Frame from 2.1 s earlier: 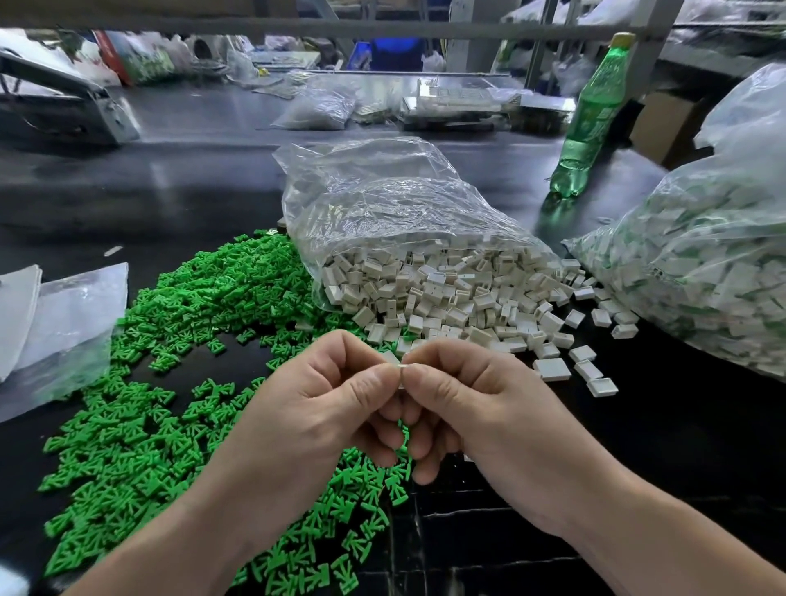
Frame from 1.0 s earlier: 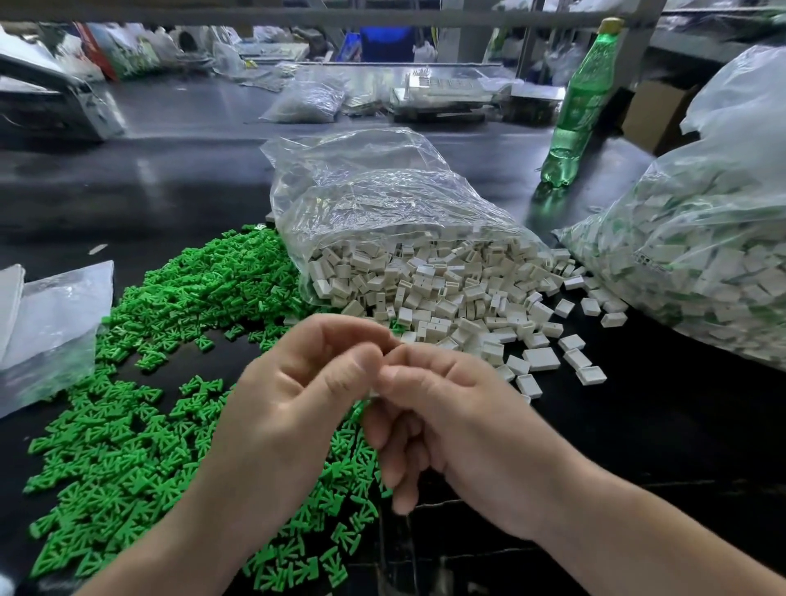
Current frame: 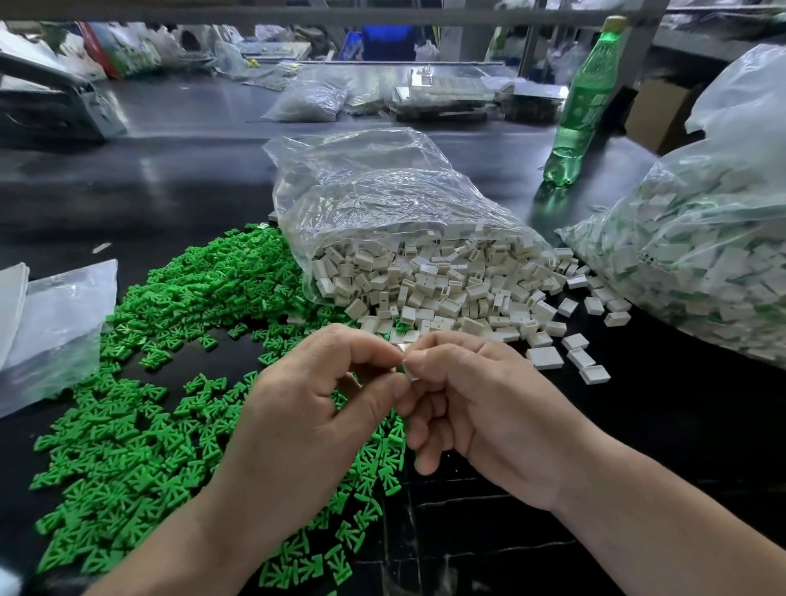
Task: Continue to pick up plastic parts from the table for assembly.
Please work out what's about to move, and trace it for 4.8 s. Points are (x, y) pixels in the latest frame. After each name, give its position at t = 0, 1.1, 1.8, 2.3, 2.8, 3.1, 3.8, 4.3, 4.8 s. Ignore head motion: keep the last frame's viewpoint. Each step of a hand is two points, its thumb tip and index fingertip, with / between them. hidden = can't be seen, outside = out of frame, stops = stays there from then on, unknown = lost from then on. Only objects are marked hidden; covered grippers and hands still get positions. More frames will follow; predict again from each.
white plastic housing: hidden (397, 355) (402, 364) (427, 341) (418, 346) (408, 346) (393, 363) (395, 360) (389, 389)
green plastic clip: hidden hidden hidden hidden hidden (369, 348) (379, 352) (383, 354) (384, 358)
left hand: (414, 381)/(408, 365) (398, 397)/(408, 391) (389, 348)/(375, 315) (362, 394)/(349, 370) (343, 351)/(356, 324) (364, 355)/(364, 334) (363, 353)/(371, 356) (371, 360)/(385, 368) (381, 374)/(384, 395)
right hand: (400, 366)/(395, 381) (406, 362)/(406, 374) (383, 379)/(380, 367) (419, 355)/(416, 348) (418, 334)/(412, 362) (414, 346)/(397, 348) (397, 363)/(395, 383) (396, 359)/(392, 379) (389, 384)/(398, 406)

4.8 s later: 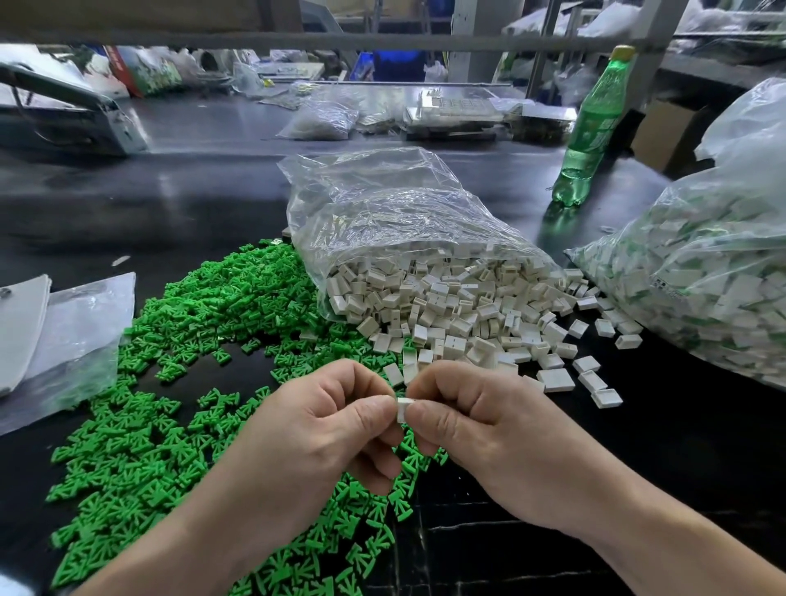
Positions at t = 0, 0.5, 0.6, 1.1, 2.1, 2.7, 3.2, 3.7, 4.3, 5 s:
white plastic housing: (403, 409) (405, 385) (404, 383) (385, 406) (418, 386) hidden hidden hidden hidden hidden
green plastic clip: (398, 379) (399, 382) (397, 381) (374, 406) (406, 386) hidden hidden hidden hidden hidden
handful of assembled white-and-green parts: hidden hidden hidden hidden (458, 432) (536, 358) hidden hidden hidden hidden
left hand: (395, 394)/(398, 415) (393, 387)/(398, 398) (389, 384)/(398, 397) (360, 341)/(391, 379) (410, 403)/(415, 375) (424, 427)/(401, 386) (401, 436)/(383, 392) (391, 404)/(381, 415) (389, 387)/(397, 352) (377, 384)/(381, 375)
right hand: (403, 405)/(411, 427) (411, 382)/(401, 402) (410, 381)/(401, 406) (387, 401)/(393, 430) (408, 380)/(421, 408) (508, 326)/(503, 329) (450, 399)/(449, 377) (434, 384)/(456, 391) (415, 382)/(411, 362) (414, 386)/(388, 374)

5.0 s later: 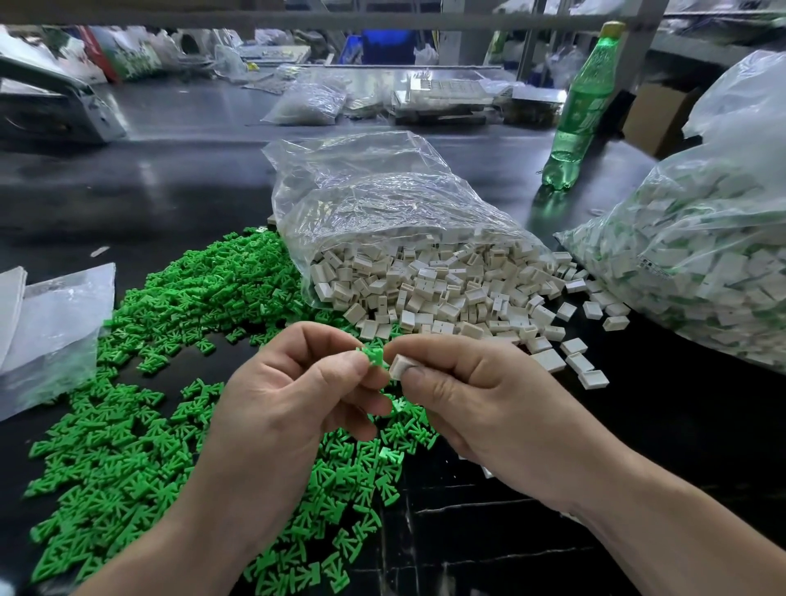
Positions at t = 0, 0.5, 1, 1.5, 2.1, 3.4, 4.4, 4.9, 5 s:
green plastic clip: (373, 354) (383, 367) (388, 374) (390, 372) (392, 370) hidden hidden hidden hidden
white plastic housing: hidden hidden hidden hidden hidden (395, 391) (383, 364) (433, 350) (428, 355)
handful of assembled white-and-green parts: hidden hidden hidden hidden (445, 422) (478, 391) (445, 422) (477, 394) (475, 395)
left hand: (358, 369)/(363, 360) (384, 374)/(382, 388) (387, 367)/(388, 392) (323, 319)/(410, 413) (393, 381)/(395, 356) (388, 402)/(396, 392) (418, 373)/(389, 352) (378, 381)/(338, 345) (374, 401)/(339, 361)
right hand: (398, 370)/(372, 360) (396, 371)/(395, 400) (396, 365)/(396, 403) (324, 442)/(300, 439) (389, 380)/(396, 412) (434, 343)/(435, 360) (393, 361)/(391, 400) (431, 344)/(434, 347) (422, 351)/(423, 342)

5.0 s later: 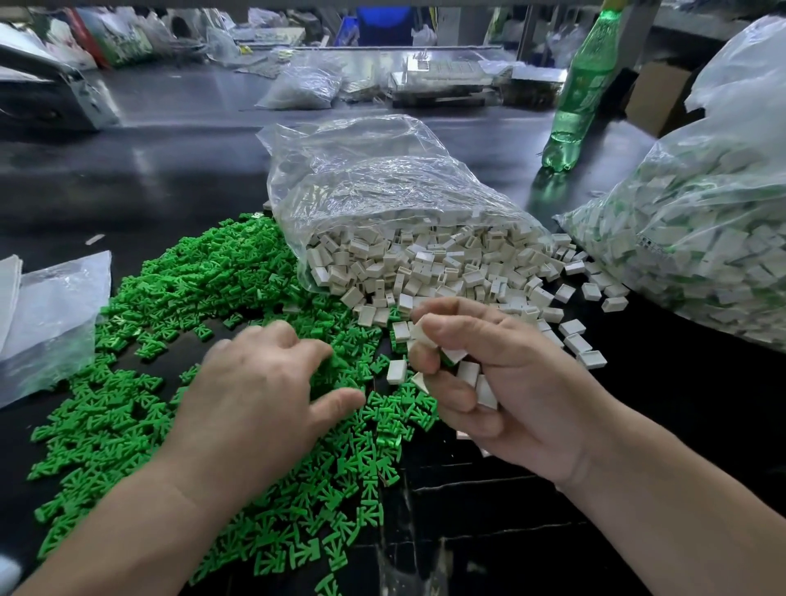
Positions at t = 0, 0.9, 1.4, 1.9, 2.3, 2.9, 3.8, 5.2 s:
white plastic housing: (424, 334) (400, 337) (393, 340) (394, 348) (391, 360) (378, 352) hidden hidden
green plastic clip: hidden (362, 346) (366, 329) (376, 349) (379, 359) (369, 352) hidden hidden
handful of assembled white-and-green parts: (470, 374) (459, 389) hidden hidden hidden hidden hidden (493, 359)
left hand: (371, 382)/(336, 344) (372, 359)/(376, 342) (354, 341)/(359, 334) (366, 357)/(372, 357) (378, 347)/(401, 332) (371, 338)/(405, 329) (386, 349)/(406, 340) (397, 391)/(403, 374)
right hand: (417, 330)/(419, 322) (399, 348)/(399, 350) (392, 344)/(391, 355) (392, 349)/(394, 361) (395, 357)/(392, 383) (387, 349)/(370, 379) (383, 352)/(369, 383) (440, 327)/(440, 312)

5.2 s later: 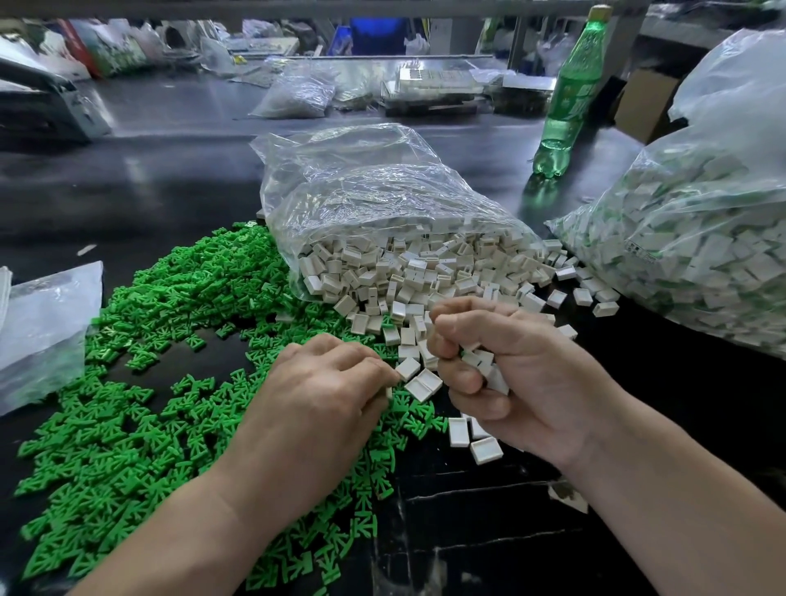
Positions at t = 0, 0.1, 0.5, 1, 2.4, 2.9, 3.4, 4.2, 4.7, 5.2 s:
white plastic housing: (388, 392) (385, 391) (394, 352) (421, 337) (384, 362) (382, 373) hidden hidden (389, 365) (472, 318)
green plastic clip: hidden hidden hidden hidden (377, 358) (373, 373) hidden hidden hidden (460, 317)
handful of assembled white-and-green parts: (484, 367) (479, 372) (445, 403) (461, 379) (439, 411) (442, 420) (439, 421) (436, 421) (440, 412) (483, 365)
left hand: (390, 399)/(397, 382) (388, 396)/(389, 385) (407, 369)/(392, 317) (328, 354)/(306, 338) (370, 369)/(376, 368) (375, 362)/(406, 350) (384, 368)/(405, 350) (382, 356)/(400, 343) (389, 379)/(382, 358) (383, 369)/(386, 336)
right hand: (431, 335)/(432, 320) (422, 342)/(427, 328) (385, 343)/(388, 362) (415, 332)/(421, 338) (382, 362)/(380, 372) (385, 375)/(358, 384) (377, 368)/(349, 379) (374, 361)/(354, 390) (386, 361)/(405, 395) (449, 319)/(450, 333)

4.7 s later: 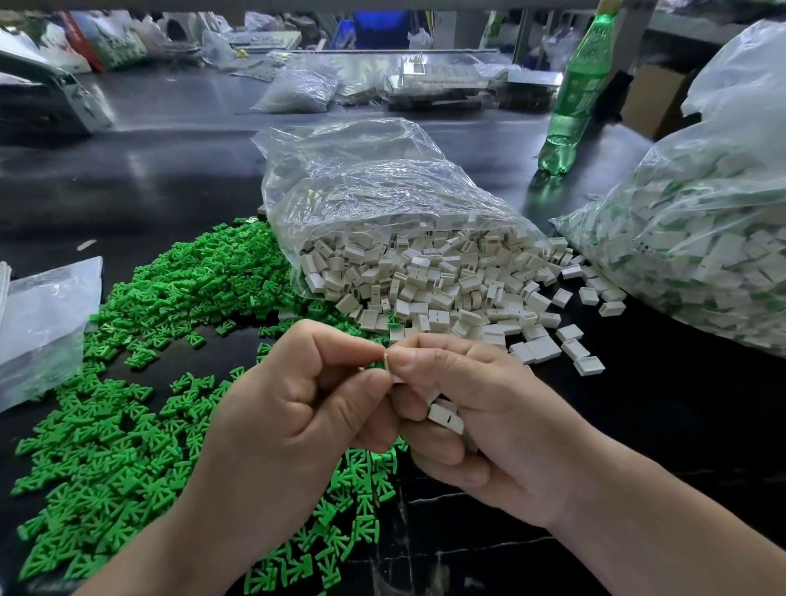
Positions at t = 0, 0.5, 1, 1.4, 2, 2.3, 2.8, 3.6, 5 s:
white plastic housing: (393, 366) (478, 319) hidden hidden hidden hidden hidden hidden hidden
white plastic housing: hidden hidden (398, 392) (394, 385) (401, 348) (402, 368) (459, 310) (423, 335) (384, 382)
handful of assembled white-and-green parts: (445, 415) (490, 367) (496, 361) (483, 381) (455, 417) (464, 419) (491, 352) (475, 376) hidden
left hand: (393, 381)/(385, 359) (387, 370)/(389, 336) (397, 389)/(404, 384) (396, 390)/(396, 383) (389, 364)/(383, 347) (388, 370)/(388, 367) (416, 480)/(391, 406) (350, 365)/(364, 328) (366, 374)/(371, 400)
right hand: (390, 362)/(409, 398) (455, 319)/(455, 333) (446, 321)/(444, 317) (422, 346)/(426, 335) (391, 360)/(376, 354) (395, 378)/(385, 379) (453, 308)/(450, 314) (420, 337)/(426, 345) (383, 375)/(395, 405)

